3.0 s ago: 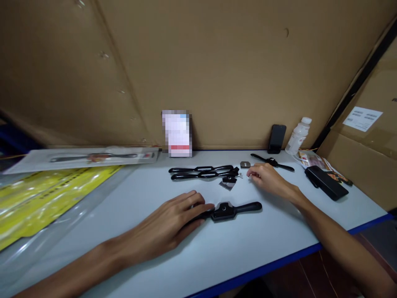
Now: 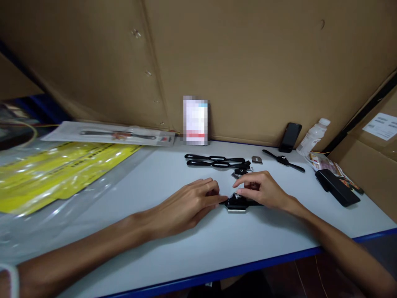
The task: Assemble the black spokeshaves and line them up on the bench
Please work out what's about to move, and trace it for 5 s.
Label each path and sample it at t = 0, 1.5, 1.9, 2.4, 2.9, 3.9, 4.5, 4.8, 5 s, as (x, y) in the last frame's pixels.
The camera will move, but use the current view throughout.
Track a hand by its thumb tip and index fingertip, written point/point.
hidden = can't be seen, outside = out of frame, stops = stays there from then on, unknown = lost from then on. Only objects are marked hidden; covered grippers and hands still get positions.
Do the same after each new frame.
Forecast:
right hand: (234, 192)/(235, 195) (234, 199)/(232, 199) (235, 203)/(235, 197) (240, 197)/(232, 201) (234, 196)/(238, 199) (232, 196)/(236, 204) (235, 192)/(247, 205) (234, 191)/(237, 204) (235, 188)/(246, 203)

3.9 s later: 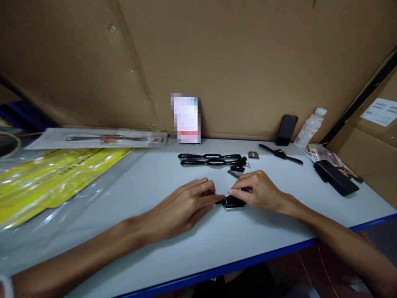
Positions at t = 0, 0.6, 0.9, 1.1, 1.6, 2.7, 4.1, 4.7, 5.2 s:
right hand: (228, 193)/(234, 201) (231, 189)/(245, 201) (230, 188)/(234, 201) (231, 185)/(243, 199) (241, 201)/(243, 196) (246, 203)/(241, 203) unknown

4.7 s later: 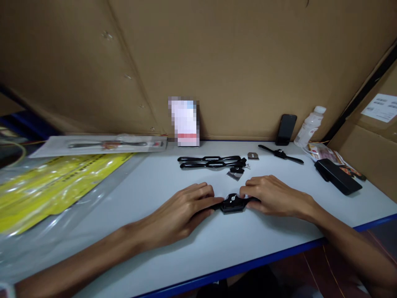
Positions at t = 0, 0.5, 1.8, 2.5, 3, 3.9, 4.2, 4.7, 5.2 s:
right hand: (252, 201)/(245, 204) (252, 201)/(244, 203) (232, 198)/(237, 200) (234, 203)/(233, 201) (232, 202)/(235, 200) (250, 206)/(249, 204) (251, 203)/(245, 204) (238, 215)/(245, 204) (237, 213)/(242, 202)

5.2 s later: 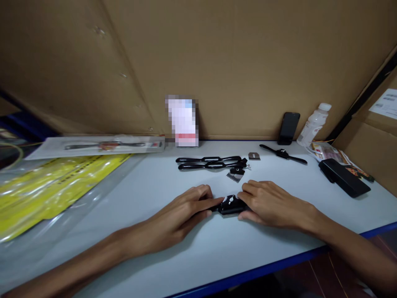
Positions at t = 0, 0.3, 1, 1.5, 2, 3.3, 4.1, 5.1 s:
left hand: (209, 208)/(231, 202) (208, 210)/(230, 202) (206, 209)/(224, 208) (204, 210)/(226, 207) (204, 211)/(223, 208) (204, 212)/(225, 208) (202, 214)/(225, 208) (202, 215)/(223, 211)
right hand: (237, 217)/(243, 205) (236, 217)/(241, 204) (238, 211)/(241, 209) (236, 204)/(237, 203) (246, 210)/(247, 208) (246, 208)/(236, 203) (228, 205)/(235, 202) (226, 205)/(233, 202)

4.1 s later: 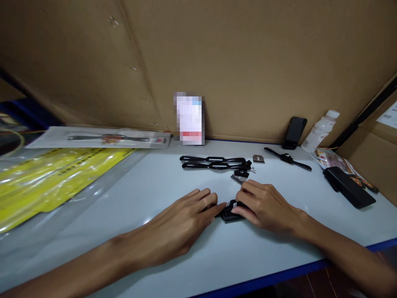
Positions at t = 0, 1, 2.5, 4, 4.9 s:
black spokeshave: (232, 212) (232, 213) (291, 180) (287, 170) (287, 170)
black spokeshave: (217, 166) (217, 166) (217, 166) (216, 172) (216, 191)
left hand: (205, 216)/(229, 212) (205, 217)/(226, 214) (210, 198)/(224, 192) (201, 177)/(206, 176) (212, 193)/(208, 194)
right hand: (232, 209)/(238, 205) (230, 208)/(237, 205) (298, 174)/(290, 177) (242, 283)/(234, 266) outside/(238, 292)

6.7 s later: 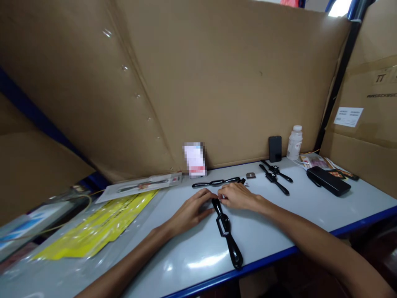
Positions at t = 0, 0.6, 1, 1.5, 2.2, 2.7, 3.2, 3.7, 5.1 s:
black spokeshave: (223, 225) (231, 216) (232, 206) (237, 203) stops
black spokeshave cap plate: (240, 188) (240, 188) (240, 188) (240, 188) (240, 188) (241, 183) (240, 189) (236, 199) (236, 202)
left hand: (213, 207)/(219, 200) (213, 206)/(214, 202) (212, 209)/(214, 202) (227, 205)/(232, 202) (225, 210)/(229, 202) (223, 209)/(230, 203) (220, 210)/(227, 206) stops
right hand: (222, 198)/(220, 200) (226, 195)/(225, 193) (249, 174)/(247, 176) (246, 186)/(248, 185) (251, 188)/(251, 187) (244, 185)/(240, 182) (241, 191)/(240, 188) (236, 200)/(237, 197) (253, 180)/(248, 175)

